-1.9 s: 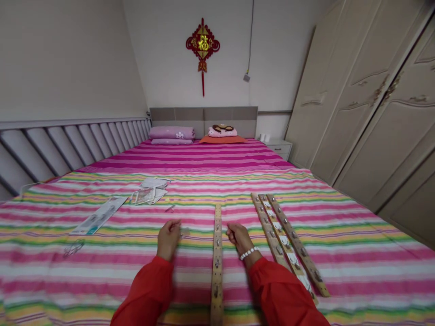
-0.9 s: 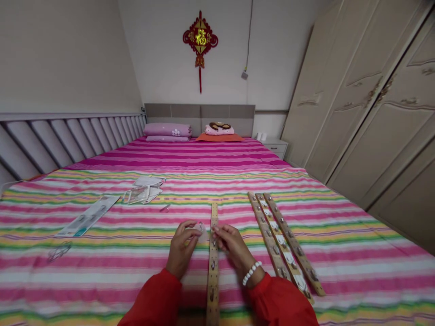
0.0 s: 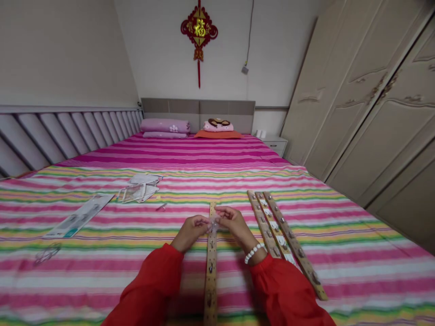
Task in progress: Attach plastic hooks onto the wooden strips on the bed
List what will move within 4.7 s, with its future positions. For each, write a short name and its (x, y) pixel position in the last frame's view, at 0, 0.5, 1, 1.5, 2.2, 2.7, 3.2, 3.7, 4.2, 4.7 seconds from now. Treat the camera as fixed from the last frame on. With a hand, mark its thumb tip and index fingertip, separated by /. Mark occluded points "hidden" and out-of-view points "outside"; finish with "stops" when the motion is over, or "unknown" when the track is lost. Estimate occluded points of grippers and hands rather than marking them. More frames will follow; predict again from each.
clear plastic adhesive hook: (213, 223) (213, 210) (213, 211) (212, 212) (213, 212) (212, 213) stops
left hand: (213, 225)/(211, 224) (213, 208)/(211, 211) (211, 211)/(210, 212) (211, 213)/(210, 213) (211, 216)/(212, 211) (212, 218)/(210, 212) (212, 217)/(211, 212) (208, 218)/(204, 216) (203, 243)/(202, 240) (204, 247)/(202, 244)
right hand: (216, 220)/(215, 210) (217, 207)/(217, 206) (215, 209)/(216, 208) stops

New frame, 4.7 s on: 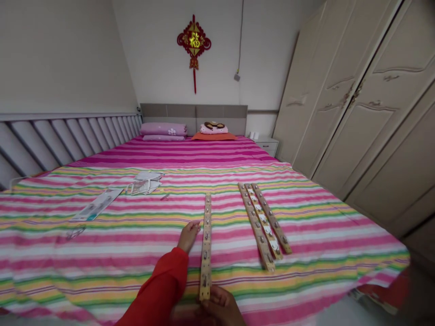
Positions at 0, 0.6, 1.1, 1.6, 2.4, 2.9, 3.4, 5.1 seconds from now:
perforated wooden strip: (207, 239) (209, 239) (230, 226) (238, 220) (243, 220) stops
clear plastic adhesive hook: (208, 202) (207, 201) (227, 191) (236, 190) stops
left hand: (201, 223)/(200, 223) (212, 230)/(212, 231) (233, 223)/(234, 222) (242, 217)/(242, 218) (245, 226)/(242, 224) (216, 272)/(219, 267) (198, 269)/(189, 225) (212, 260)/(212, 255)

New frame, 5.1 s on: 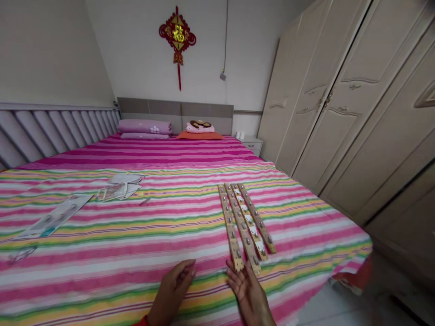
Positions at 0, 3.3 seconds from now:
left hand: (196, 271)/(196, 264) (143, 218)/(137, 212)

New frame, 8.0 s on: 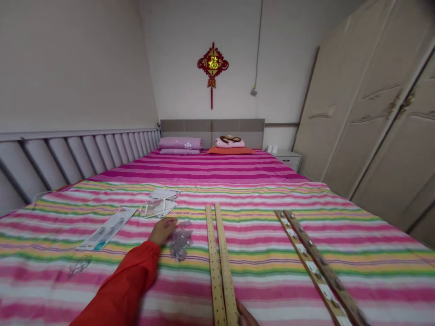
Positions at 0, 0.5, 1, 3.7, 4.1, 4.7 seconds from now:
perforated wooden strip: (308, 262) (308, 262) (304, 270) hidden hidden (236, 260)
left hand: (178, 221)/(177, 222) (197, 281)/(195, 273) outside/(228, 320) (185, 213)/(188, 214) (189, 220)/(190, 216) (237, 281)/(233, 261)

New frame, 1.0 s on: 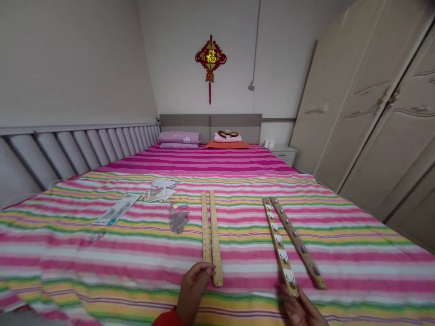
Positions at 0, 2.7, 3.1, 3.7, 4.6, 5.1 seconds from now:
perforated wooden strip: (278, 240) hidden hidden (225, 233) (220, 228) (220, 228)
perforated wooden strip: (294, 237) (294, 237) (294, 237) (294, 237) (293, 237) (276, 237)
left hand: (212, 266)/(214, 267) (183, 197)/(185, 197) (186, 201)/(188, 199) (223, 246)/(221, 233) (224, 253)/(218, 233) (222, 248)/(217, 233)

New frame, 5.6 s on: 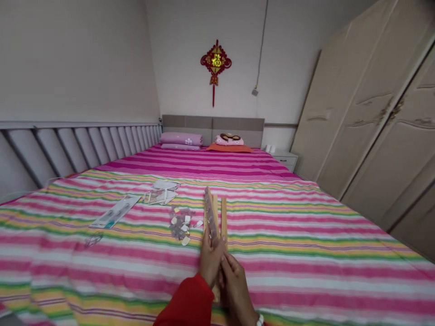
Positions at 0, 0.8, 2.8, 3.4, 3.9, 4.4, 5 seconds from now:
perforated wooden strip: (213, 226) (201, 231) (236, 242) (238, 240) stops
right hand: (220, 254)/(215, 252) (205, 258)/(201, 253) (249, 288)/(240, 279) (249, 274)/(245, 265) (254, 285)/(244, 274) outside/(286, 310) (299, 251)/(289, 282)

